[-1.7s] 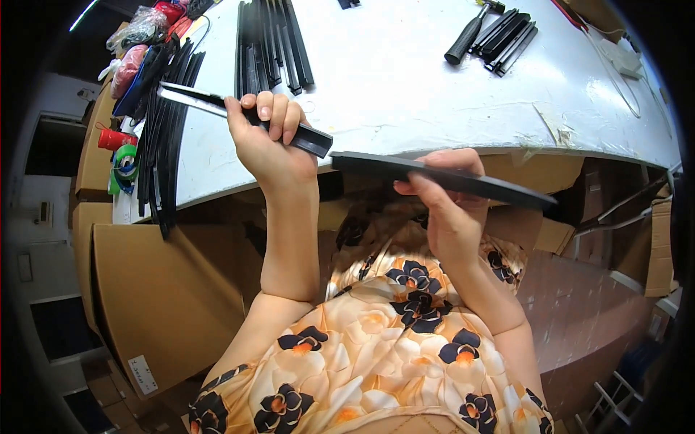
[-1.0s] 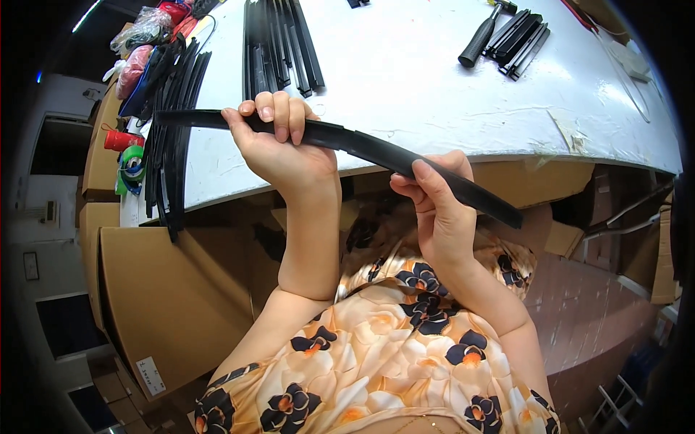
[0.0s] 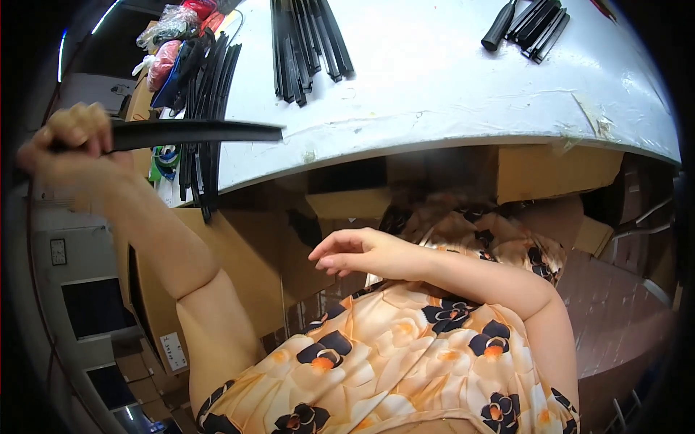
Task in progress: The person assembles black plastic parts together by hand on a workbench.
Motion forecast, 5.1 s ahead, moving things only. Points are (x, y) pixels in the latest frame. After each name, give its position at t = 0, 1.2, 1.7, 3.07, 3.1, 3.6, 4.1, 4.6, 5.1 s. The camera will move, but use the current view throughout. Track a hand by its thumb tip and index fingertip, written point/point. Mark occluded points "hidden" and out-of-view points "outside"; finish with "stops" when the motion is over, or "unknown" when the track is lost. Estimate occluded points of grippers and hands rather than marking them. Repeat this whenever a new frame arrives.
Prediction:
long black plastic channel strip: (60, 143) (65, 91) outside hidden hidden hidden hidden hidden hidden
short black plastic cover strip: (201, 131) (221, 118) (240, 62) hidden hidden hidden hidden hidden hidden
long black plastic channel strip: hidden hidden hidden (408, 20) (412, 22) (423, 56) (405, 58) (344, 50) (283, 72)
short black plastic cover strip: hidden hidden hidden (567, 28) (565, 27) (569, 50) (571, 75) (454, 115) (403, 156)
long black plastic channel strip: hidden hidden hidden hidden hidden (436, 65) (399, 77) stops
long black plastic channel strip: hidden hidden hidden (436, 13) (440, 18) (457, 44) stops
left hand: (61, 106)/(97, 121) (63, 76)/(81, 56) (241, 31)/(252, 19) (437, 66)/(431, 35) (446, 81)/(442, 45) (437, 117)/(404, 65) (410, 84)/(401, 83) (344, 80)/(352, 53) (277, 63)/(304, 61)
right hand: (325, 262)/(313, 260) (339, 233)/(328, 240) (358, 214)/(344, 215) (538, 38)/(547, 24) (537, 39)/(548, 22) (565, 67)/(576, 56) (571, 107)/(558, 84) (476, 171)/(478, 133) (436, 213)/(423, 210)

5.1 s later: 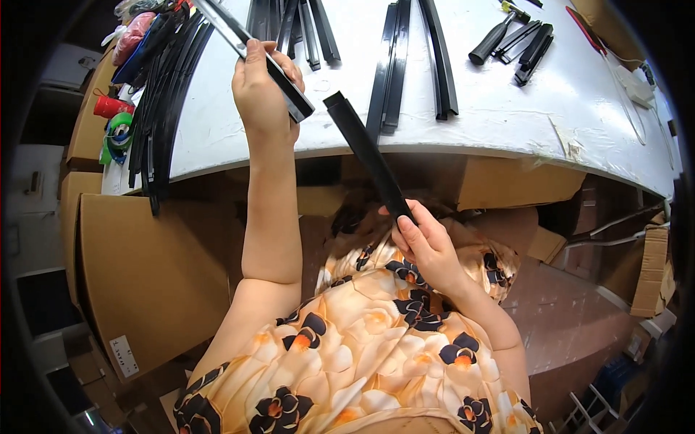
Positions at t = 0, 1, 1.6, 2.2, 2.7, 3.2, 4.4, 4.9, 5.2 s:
long black plastic channel strip: (255, 54) (246, 60) (237, 27) hidden hidden hidden outside stops
short black plastic cover strip: (369, 157) (347, 169) (350, 173) (167, 129) (182, 111) (170, 104) (257, 58) stops
long black plastic channel strip: (380, 78) (380, 78) (380, 78) (380, 78) (380, 78) (380, 78) (380, 78) (371, 71) (373, 55)
short black plastic cover strip: (535, 51) (535, 51) (535, 51) (535, 51) (535, 51) (535, 51) (535, 51) (536, 53) (544, 63)
left hand: (252, 43)/(280, 44) (239, 50)/(268, 47) (254, 31)/(288, 46) unknown
right hand: (399, 219)/(385, 214) (388, 229)/(376, 233) (389, 239)/(380, 242) (422, 139)/(402, 108) (537, 122)/(506, 94) (521, 125)/(488, 99) (546, 77)/(546, 75) (519, 60)/(545, 63) (533, 62)/(547, 66)

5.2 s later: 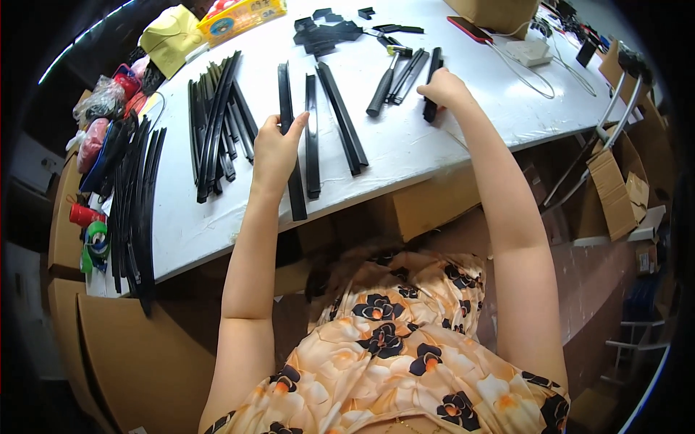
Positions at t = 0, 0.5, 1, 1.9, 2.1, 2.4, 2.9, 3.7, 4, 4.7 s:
long black plastic channel strip: (291, 141) (223, 156) (190, 200) (207, 200) (206, 192) (181, 162) (59, 203) (58, 161) hidden (228, 81)
short black plastic cover strip: (433, 84) (405, 78) (360, 241) (313, 246) (312, 247) (286, 240) (170, 212) (179, 209) (138, 80) hidden
left hand: (306, 115)/(290, 127) (195, 124)/(217, 113) (152, 173)/(166, 160) (164, 175)/(180, 162) (164, 168)/(183, 154) (172, 149)/(199, 154) unknown
right hand: (423, 88)/(438, 84) (427, 115)/(417, 130) (398, 233)/(398, 210) (306, 240)/(303, 255) (306, 244)/(304, 256) (310, 259)/(309, 260) (321, 197)/(307, 168) (388, 160)/(363, 155) (387, 177)/(365, 181) (416, 103)/(428, 96)

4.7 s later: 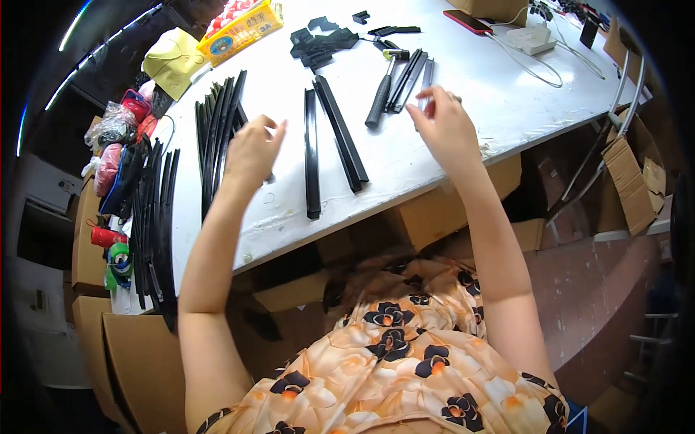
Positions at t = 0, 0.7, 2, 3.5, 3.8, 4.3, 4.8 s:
long black plastic channel strip: (312, 154) (234, 168) (264, 210) (91, 247) (85, 222) (80, 211) (155, 125)
short black plastic cover strip: (427, 85) (346, 175) (380, 204) (217, 260) (193, 244) (189, 239) (201, 202)
left hand: (281, 126)/(266, 127) (219, 133)/(238, 127) (230, 215)/(206, 229) (52, 234)/(87, 237) (69, 191)/(95, 215) (59, 205)/(96, 225) (171, 142)/(177, 146)
right hand: (412, 111)/(425, 102) (386, 213)/(379, 219) (418, 212)/(425, 206) (277, 268)/(269, 250) (304, 228)/(293, 214) (342, 205)/(327, 191) (369, 219)/(358, 208)

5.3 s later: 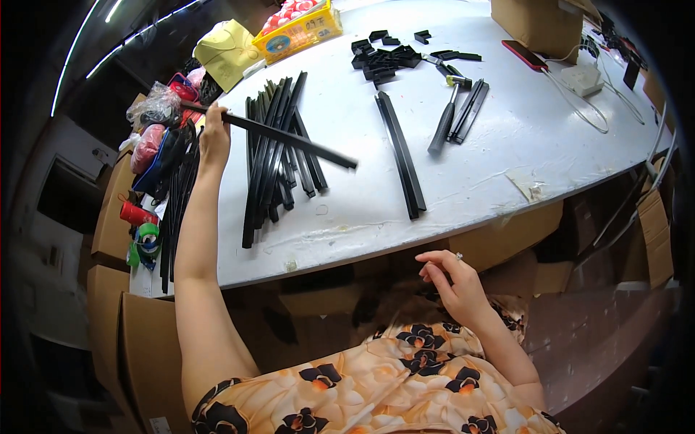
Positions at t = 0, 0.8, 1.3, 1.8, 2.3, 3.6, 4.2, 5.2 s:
long black plastic channel strip: (223, 115) (279, 117) (279, 117) (279, 117) (279, 117) hidden hidden hidden
short black plastic cover strip: (309, 148) (317, 179) stops
long black plastic channel strip: (403, 154) (403, 154) (385, 163) (371, 170) (363, 181) (285, 237) (279, 218) (89, 214)
short black plastic cover strip: (471, 111) (471, 111) (493, 129) (497, 136) (492, 154) (382, 291) (357, 279) (196, 231)
long black plastic channel strip: hidden (403, 160) (380, 165) (403, 167) stops
short black plastic cover strip: (464, 111) (464, 111) (488, 132) (492, 136) (484, 153) (469, 187) stops
left hand: (226, 115)/(225, 105) (402, 139)/(372, 148) (405, 156)/(378, 153) (376, 164)/(369, 158) (371, 185)/(370, 175) (243, 207)/(259, 192) (254, 194)/(287, 194) (91, 186)/(111, 204)
right hand: (432, 267)/(425, 260) (462, 126)/(478, 120) (492, 136)/(506, 139) (516, 146)/(524, 143) (500, 173)/(520, 152) (379, 292)/(372, 298) (376, 300)/(375, 307) (423, 217)/(398, 193)

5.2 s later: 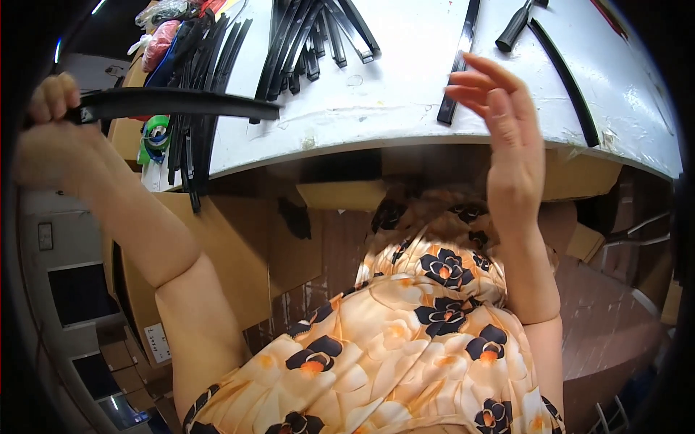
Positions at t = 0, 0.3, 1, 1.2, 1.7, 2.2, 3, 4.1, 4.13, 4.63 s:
long black plastic channel strip: (65, 111) (57, 135) outside outside outside outside hidden hidden hidden hidden
short black plastic cover strip: (195, 103) (194, 111) (233, 76) (256, 74) (262, 74) stops
long black plastic channel strip: (460, 60) (460, 60) (460, 60) (460, 60) (460, 60) (409, 9) (324, 30) (334, 20) (336, 17) (279, 21)
short black plastic cover strip: (568, 80) (568, 80) (568, 80) (568, 80) (578, 73) (594, 100) (635, 175) (445, 153) (444, 153) (407, 163)
left hand: (61, 77)/(83, 87) (56, 102)/(79, 106) (239, 6)/outside (267, 24)/(292, 5) (452, 30)/(426, 25) (425, 10)/(402, 0) (338, 15)/outside (325, 13)/(369, 25) (329, 8)/(372, 24) (288, 40)/(354, 57)
right hand: (505, 97)/(469, 61) (539, 103)/(503, 71) (538, 147)/(515, 132) (551, 164)/(537, 153) (583, 96)/(593, 103) (583, 153)/(582, 121) unknown

